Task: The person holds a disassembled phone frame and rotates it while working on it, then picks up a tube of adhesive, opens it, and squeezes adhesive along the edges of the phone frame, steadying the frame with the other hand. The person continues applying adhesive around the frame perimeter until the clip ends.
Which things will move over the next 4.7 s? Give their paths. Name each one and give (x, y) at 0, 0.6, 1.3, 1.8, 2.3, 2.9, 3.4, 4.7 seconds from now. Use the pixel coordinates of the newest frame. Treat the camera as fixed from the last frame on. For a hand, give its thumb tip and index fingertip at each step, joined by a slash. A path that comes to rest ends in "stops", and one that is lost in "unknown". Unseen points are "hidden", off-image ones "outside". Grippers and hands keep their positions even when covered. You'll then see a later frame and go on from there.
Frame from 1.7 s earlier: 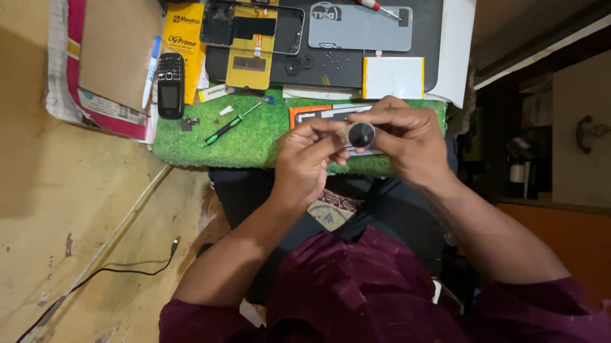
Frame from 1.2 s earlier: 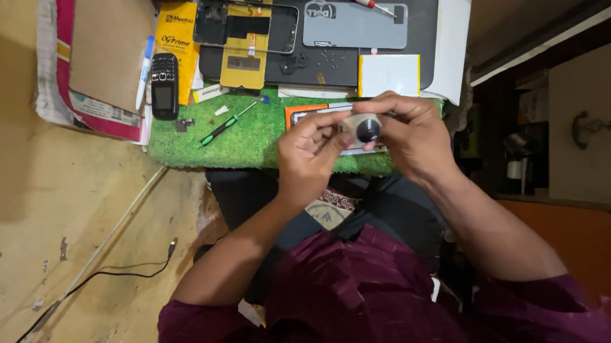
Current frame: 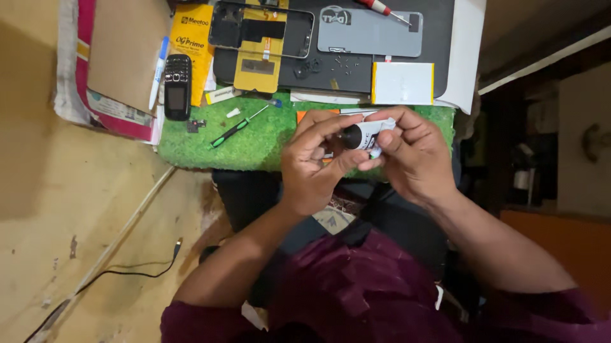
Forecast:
white adhesive tube with black nozzle: (369, 134) (366, 138) (333, 109) (319, 120) (319, 116) (317, 115) stops
left hand: (365, 155)/(356, 118) (363, 159)/(352, 122) (308, 156)/(287, 103) (301, 159)/(284, 105) (298, 152)/(284, 98) stops
right hand: (385, 132)/(371, 121) (389, 143)/(366, 121) (342, 117)/(338, 98) (333, 126)/(325, 110) (334, 120)/(327, 108) (333, 121)/(334, 106) (333, 121)/(329, 104) (328, 117)/(327, 102)

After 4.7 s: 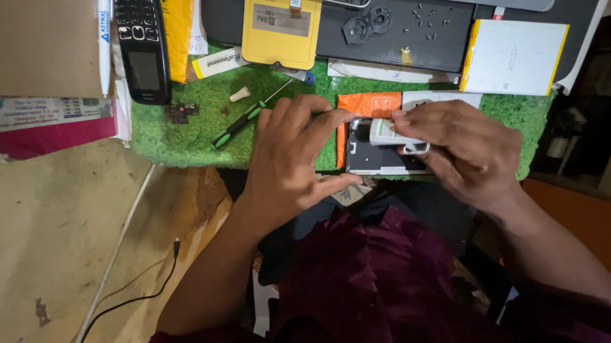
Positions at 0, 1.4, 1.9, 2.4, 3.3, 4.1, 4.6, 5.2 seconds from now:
white adhesive tube with black nozzle: (392, 132) (394, 135) (393, 132) (393, 132) (393, 132) (393, 135) (397, 135) (443, 127)
black and silver phone frame: (412, 146) (417, 149) (416, 149) (416, 149) (417, 151) (417, 150) (416, 150) (421, 157)
right hand: (411, 142)/(419, 127) (413, 142)/(418, 126) (413, 141)/(406, 129) (409, 141)/(404, 131) (413, 134)/(408, 132) (412, 133)/(405, 134) (417, 133)/(409, 134) (462, 148)/(464, 126)

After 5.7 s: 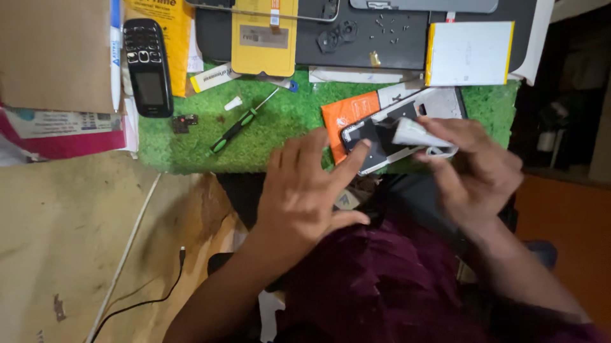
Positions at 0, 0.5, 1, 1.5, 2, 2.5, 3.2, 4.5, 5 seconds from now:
white adhesive tube with black nozzle: (417, 135) (376, 141) (373, 139) (371, 139) (373, 139) (376, 137) (377, 137) (382, 136) (390, 132)
orange and white packet: (389, 119) (380, 111) stops
left hand: (362, 223)/(361, 143) (345, 218)/(362, 146) stops
right hand: (420, 144)/(427, 122) (394, 152)/(388, 135) (397, 149)/(384, 135) (391, 144)/(384, 134) (396, 147)/(385, 133) (397, 148)/(387, 132) (397, 141)/(388, 131) (402, 144)/(399, 132) (405, 138)/(403, 125)

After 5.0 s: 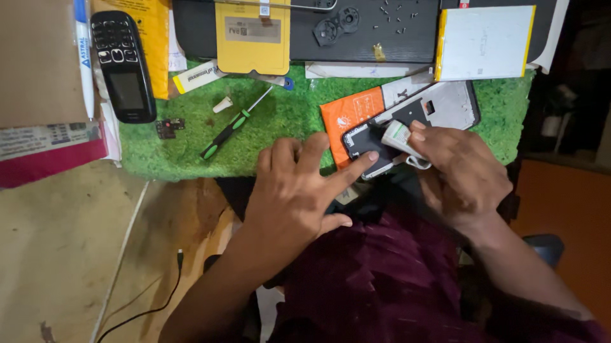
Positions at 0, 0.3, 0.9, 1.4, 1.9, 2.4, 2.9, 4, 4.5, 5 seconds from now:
white adhesive tube with black nozzle: (401, 139) (405, 136) (406, 135) (400, 138) (432, 127) (409, 152) (385, 149) (384, 148) (389, 145) (396, 139)
black and silver phone frame: (411, 128) (412, 128) (411, 127) (412, 126) (411, 127) (406, 130) (399, 125) stops
left hand: (350, 230)/(377, 154) (349, 229)/(377, 155) (348, 228)/(376, 155) (349, 228)/(377, 154) (351, 227)/(376, 156) (347, 226)/(372, 165) (346, 212)/(365, 155) (348, 207)/(364, 152) stops
right hand: (417, 145)/(417, 132) (411, 147)/(418, 133) (414, 143)/(420, 130) (417, 147)/(420, 132) (438, 138)/(451, 118) (415, 166)/(428, 139) (391, 166)/(401, 145) (392, 162)/(401, 142) (400, 160)/(407, 144) (404, 156)/(411, 138)

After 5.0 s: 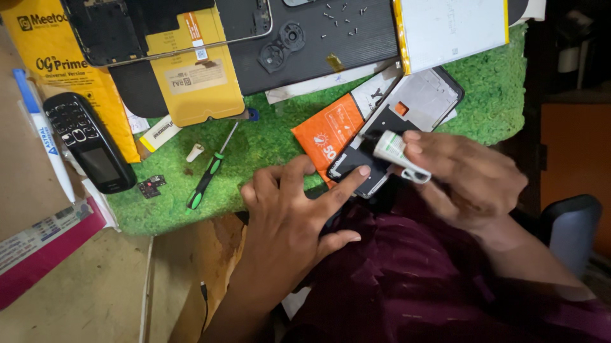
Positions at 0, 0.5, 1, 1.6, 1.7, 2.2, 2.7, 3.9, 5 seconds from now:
white adhesive tube with black nozzle: (395, 152) (402, 143) (402, 142) (407, 137) (403, 140) (407, 136) (412, 133) (429, 122) (478, 133)
black and silver phone frame: (395, 131) (395, 130) (396, 130) (396, 130) (396, 130) (397, 130) (396, 130) (398, 130) (420, 170)
left hand: (357, 237)/(364, 174) (357, 237)/(364, 174) (358, 236)/(366, 174) (359, 236)/(366, 173) (359, 237)/(366, 174) (359, 235)/(365, 173) (359, 236)/(367, 173) (373, 238)/(364, 180) (411, 226)/(364, 201)
right hand: (409, 167)/(413, 149) (420, 163)/(421, 144) (425, 160)/(425, 143) (427, 156)/(430, 144) (425, 156)/(428, 143) (428, 157)/(429, 139) (434, 149)/(437, 130) (445, 137)/(451, 116) (479, 150)/(497, 117)

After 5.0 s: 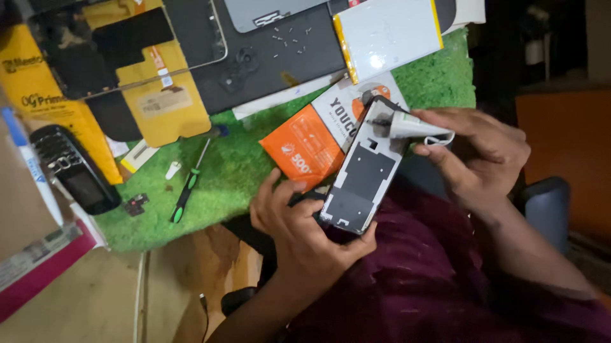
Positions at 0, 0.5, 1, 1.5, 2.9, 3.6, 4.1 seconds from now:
white adhesive tube with black nozzle: (413, 128) (397, 145) (392, 145) (399, 135) (400, 129) stops
black and silver phone frame: (368, 165) (368, 156) (367, 153) (366, 153) (365, 150) stops
left hand: (369, 217)/(317, 196) (365, 210)/(316, 189) (362, 205)/(313, 188) (360, 204)/(311, 188) (360, 202)/(312, 184) stops
right hand: (417, 143)/(427, 112) (413, 155)/(417, 137) (409, 152)/(412, 138) (415, 146)/(415, 131) (420, 142)/(420, 130) (414, 139)/(417, 125) (420, 136)/(421, 123)

